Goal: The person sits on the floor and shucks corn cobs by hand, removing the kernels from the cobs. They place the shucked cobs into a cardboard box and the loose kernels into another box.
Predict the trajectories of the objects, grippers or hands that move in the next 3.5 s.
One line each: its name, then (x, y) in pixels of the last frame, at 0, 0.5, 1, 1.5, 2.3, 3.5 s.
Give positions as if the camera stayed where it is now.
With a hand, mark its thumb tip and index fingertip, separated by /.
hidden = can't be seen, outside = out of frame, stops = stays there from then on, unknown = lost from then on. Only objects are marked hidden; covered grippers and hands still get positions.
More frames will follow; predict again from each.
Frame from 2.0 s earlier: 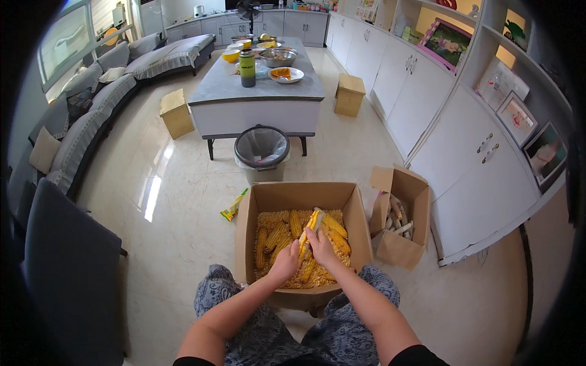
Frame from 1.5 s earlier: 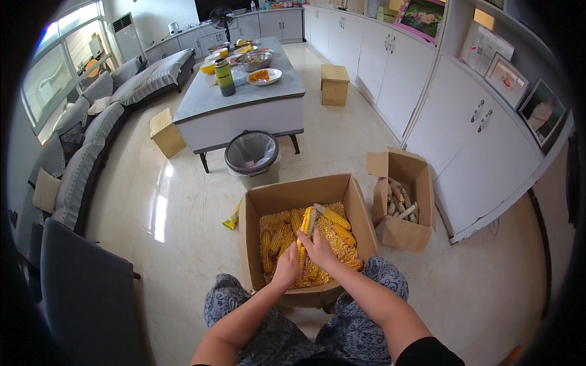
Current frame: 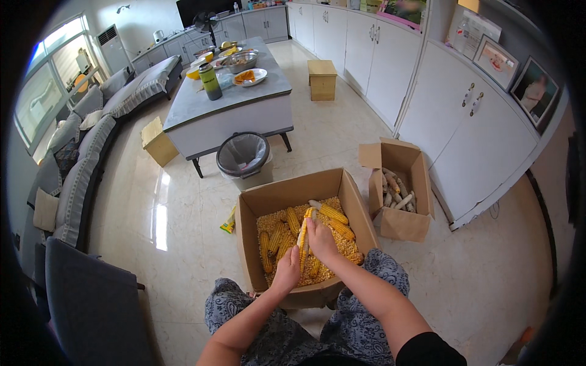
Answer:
right hand: (309, 219)/(311, 228) (313, 212)/(317, 221) (319, 210)/(318, 220) (317, 209)/(318, 216) (303, 219)/(317, 214) (298, 226)/(307, 219)

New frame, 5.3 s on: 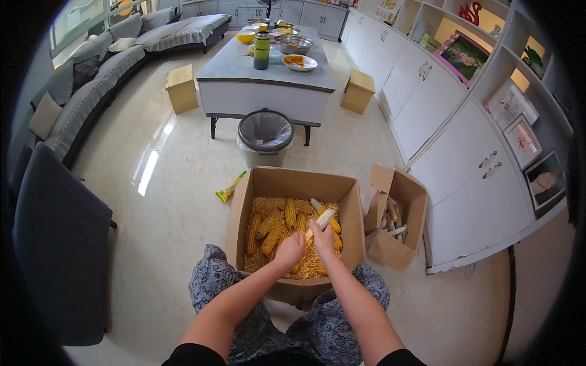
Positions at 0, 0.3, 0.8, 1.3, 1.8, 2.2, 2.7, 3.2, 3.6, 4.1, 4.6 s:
partly shelled corn cob: (314, 230) (315, 234) (323, 230) (326, 231) (326, 229) (323, 231) (319, 233) (321, 232) (319, 234) (326, 230) (326, 230)
left hand: (303, 234)/(300, 240) (303, 232)/(308, 241) (308, 232)/(312, 241) (309, 232)/(315, 238) (313, 232)/(317, 237) (309, 232)/(309, 238) (311, 231)/(315, 246) (305, 228)/(312, 238) (304, 229)/(311, 235) (308, 231)/(308, 237) (310, 233)/(311, 242)
right hand: (312, 220)/(316, 223) (315, 220)/(320, 223) (322, 217)/(321, 226) (330, 215)/(324, 225) (325, 218)/(323, 226) (318, 223)/(320, 228) (315, 223)/(318, 227) (319, 221)/(320, 226) (318, 220)/(319, 225) (327, 217)/(326, 221) (325, 218)/(325, 223)

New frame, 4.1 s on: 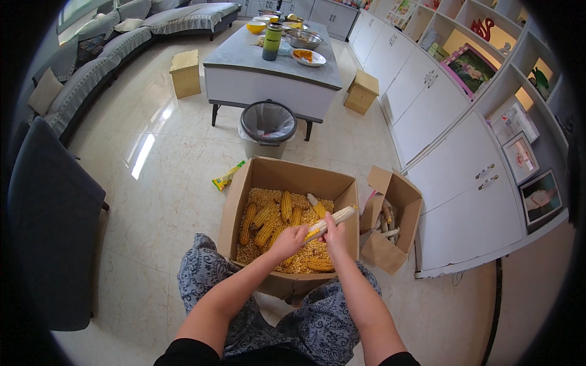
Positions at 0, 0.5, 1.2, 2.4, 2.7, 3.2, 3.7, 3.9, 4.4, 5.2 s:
partly shelled corn cob: (325, 226) (325, 226) (320, 216) (312, 214) (312, 207) (301, 219) (289, 211) (289, 216) (294, 218) (293, 220)
left hand: (308, 226)/(307, 232) (310, 228)/(309, 236) (310, 241)/(304, 229) (304, 242)/(298, 230) (301, 233)/(294, 221) (292, 219)/(292, 203) (291, 182)/(279, 191) (287, 183)/(280, 193) (284, 186)/(284, 194) (290, 192)/(285, 197)
right hand: (328, 213)/(326, 217) (326, 214)/(325, 219) (325, 209)/(320, 214) (306, 211)/(307, 217) (312, 211)/(311, 213) (298, 226)/(302, 213) (283, 215)/(289, 213) (281, 217)/(284, 215) (286, 217)/(289, 219) (286, 223)/(293, 223)

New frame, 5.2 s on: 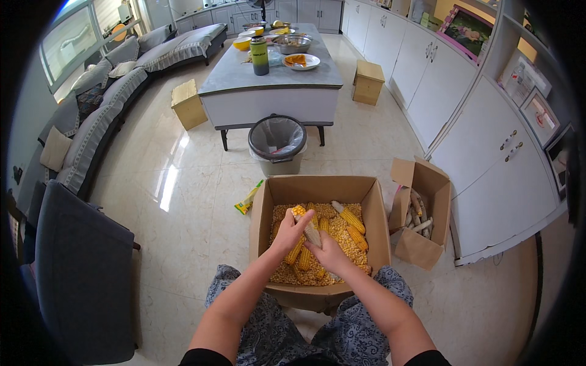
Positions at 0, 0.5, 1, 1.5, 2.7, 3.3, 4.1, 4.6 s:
left hand: (305, 210)/(302, 216) (309, 214)/(303, 217) (314, 214)/(306, 215) (309, 212)/(305, 216) (300, 206)/(300, 213) (312, 216)/(308, 219) (335, 241)/(331, 239) (336, 242)/(332, 240)
right hand: (306, 243)/(315, 240) (311, 243)/(320, 241) (311, 241)/(319, 240) (310, 242)/(318, 239) (307, 244)/(316, 239) (308, 243)/(317, 234) (327, 212)/(330, 213) (329, 214)/(330, 211)

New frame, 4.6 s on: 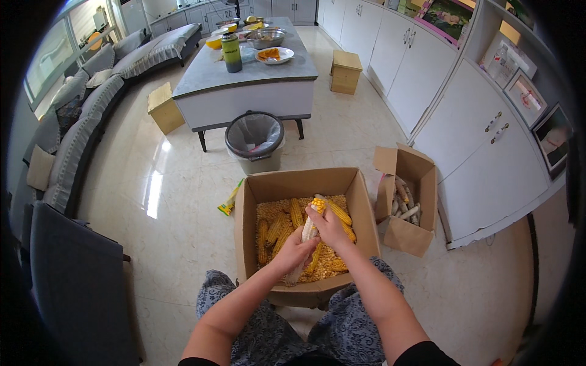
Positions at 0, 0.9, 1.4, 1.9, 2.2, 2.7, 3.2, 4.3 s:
right hand: (310, 210)/(311, 207) (318, 207)/(312, 212) (319, 205)/(311, 209) (325, 203)/(312, 209) (325, 203)/(314, 211) (317, 208)/(315, 205) stops

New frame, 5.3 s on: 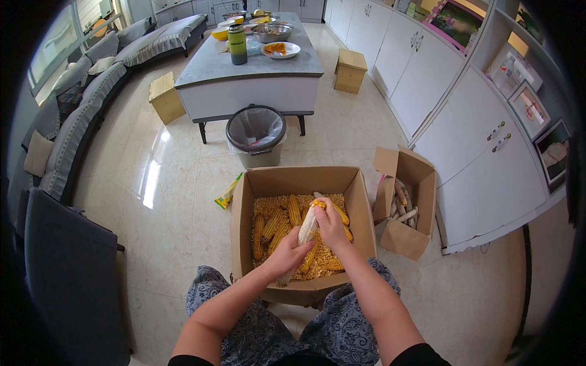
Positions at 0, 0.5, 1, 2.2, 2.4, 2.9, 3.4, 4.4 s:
left hand: (315, 242)/(308, 239) (310, 245)/(300, 238) (309, 246)/(299, 240) (309, 251)/(298, 248) (307, 250)/(298, 245) (307, 246)/(306, 245) (317, 248)/(314, 248) (318, 249)/(314, 248)
right hand: (317, 207)/(316, 203) (316, 208)/(315, 208) (317, 207)/(316, 208) (315, 211)/(311, 217) (316, 208)/(308, 215) (318, 201)/(300, 208) (328, 203)/(310, 208) (323, 206)/(309, 211)

